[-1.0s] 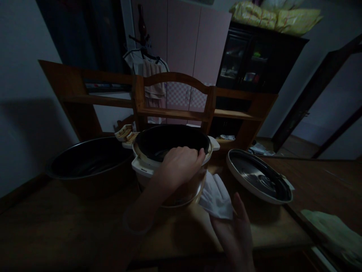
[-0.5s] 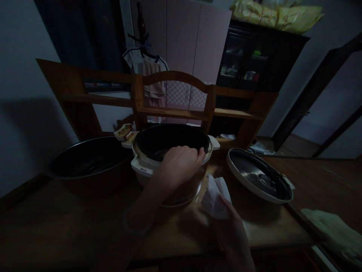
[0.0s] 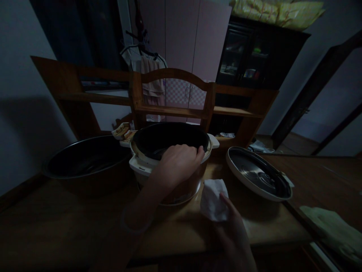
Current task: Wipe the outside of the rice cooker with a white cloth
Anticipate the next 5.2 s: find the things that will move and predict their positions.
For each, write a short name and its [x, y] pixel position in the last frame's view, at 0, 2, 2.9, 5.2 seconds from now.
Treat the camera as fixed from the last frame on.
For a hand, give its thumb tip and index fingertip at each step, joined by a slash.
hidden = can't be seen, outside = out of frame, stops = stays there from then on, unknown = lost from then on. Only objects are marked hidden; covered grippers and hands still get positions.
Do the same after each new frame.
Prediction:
white cloth: [214, 199] [227, 187] [210, 164] hidden
right hand: [218, 193]/[214, 191] [235, 181]/[229, 177] [206, 170]/[213, 157] unknown

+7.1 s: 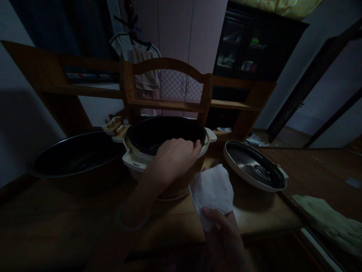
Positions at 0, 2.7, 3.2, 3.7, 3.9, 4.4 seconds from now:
white cloth: [212, 193] [210, 195] [211, 194] [209, 196] [209, 197] [218, 187]
right hand: [209, 204]/[215, 183] [207, 212]/[211, 185] [208, 209]/[212, 191] [212, 211]/[210, 193] [209, 202]/[208, 185] [221, 185]/[215, 180]

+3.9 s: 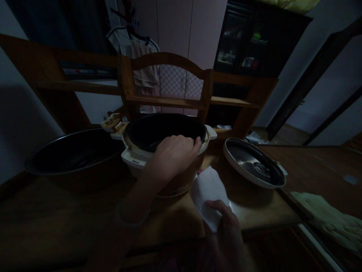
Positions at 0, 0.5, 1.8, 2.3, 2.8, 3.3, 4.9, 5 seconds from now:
white cloth: [209, 193] [218, 184] [211, 156] [206, 161] [196, 172] [183, 179] [179, 203] [183, 199]
right hand: [209, 199]/[208, 182] [221, 182]/[215, 177] [206, 162]/[204, 152] [199, 171]/[199, 162] [186, 185]/[194, 170] [169, 200]/[178, 177] [185, 206]/[183, 192] [190, 203]/[187, 190]

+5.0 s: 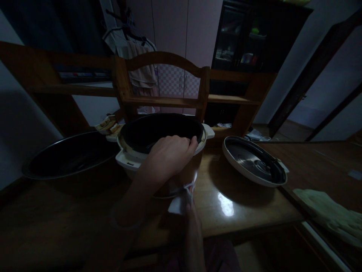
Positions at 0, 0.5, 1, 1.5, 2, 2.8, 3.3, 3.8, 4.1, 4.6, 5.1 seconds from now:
white cloth: [182, 199] [189, 195] [198, 196] [207, 197] [221, 187] [224, 173] [205, 166] [202, 170] [195, 178] [229, 177] [206, 170]
right hand: [189, 203]/[186, 191] [198, 197]/[192, 190] unknown

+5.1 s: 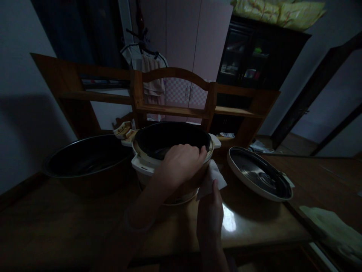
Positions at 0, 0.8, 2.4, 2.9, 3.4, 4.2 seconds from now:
white cloth: [212, 179] [218, 175] [193, 200] [197, 193] [200, 187] [178, 199]
right hand: [209, 186]/[211, 179] [224, 178]/[216, 171] [174, 205]/[180, 191] unknown

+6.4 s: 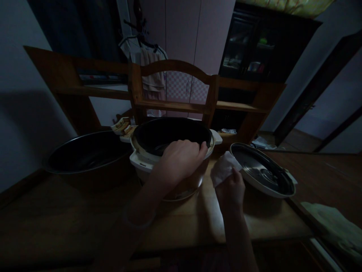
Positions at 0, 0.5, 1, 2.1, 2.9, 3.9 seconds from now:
white cloth: [224, 168] [214, 164] [206, 174] [188, 187] [177, 192] [191, 194]
right hand: [231, 167]/[226, 160] [213, 172]/[209, 157] [200, 187]/[200, 171] [176, 200]/[188, 177] [168, 213]/[172, 184] [182, 206]/[195, 188]

